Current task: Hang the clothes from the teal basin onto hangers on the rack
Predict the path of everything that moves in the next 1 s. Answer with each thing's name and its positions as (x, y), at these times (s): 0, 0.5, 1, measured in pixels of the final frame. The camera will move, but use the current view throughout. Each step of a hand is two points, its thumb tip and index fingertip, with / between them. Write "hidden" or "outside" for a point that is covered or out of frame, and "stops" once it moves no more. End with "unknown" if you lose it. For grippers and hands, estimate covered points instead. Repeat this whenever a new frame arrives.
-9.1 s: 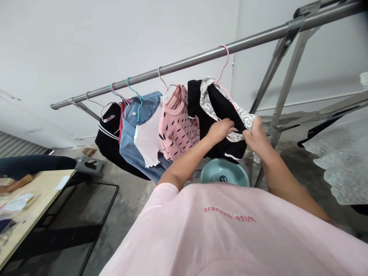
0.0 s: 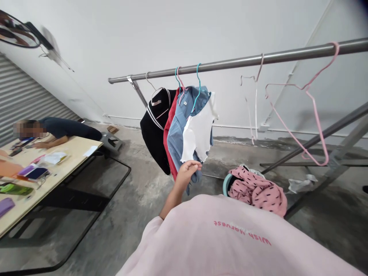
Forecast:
white frilled top: (198, 132) (206, 130) (211, 143)
teal hanger: (198, 94) (198, 94) (204, 98)
left hand: (199, 165)/(200, 165) (197, 146)/(187, 137) (217, 128)/(205, 110)

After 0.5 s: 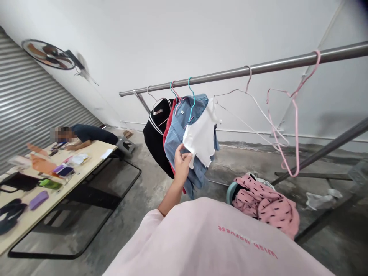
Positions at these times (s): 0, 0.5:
white frilled top: (201, 136) (205, 150)
left hand: (189, 152)/(181, 143) (207, 136)/(198, 118)

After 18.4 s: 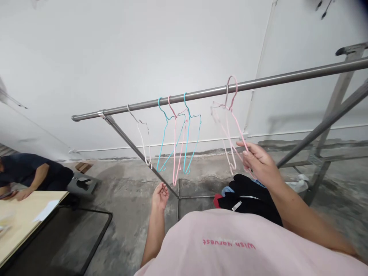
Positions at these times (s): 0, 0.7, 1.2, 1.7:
pink hanger: (236, 130) (199, 129) (217, 134) (311, 133)
pale pink thin hanger: (224, 130) (184, 133) stops
white hanger: (144, 140) (144, 140) (160, 126) hidden
left hand: (163, 185)/(163, 183) (139, 159)/(138, 155) (172, 130)/(164, 120) unknown
right hand: (243, 151)/(236, 144) (192, 153)/(191, 145) (217, 150)/(215, 143) (334, 146)/(325, 137)

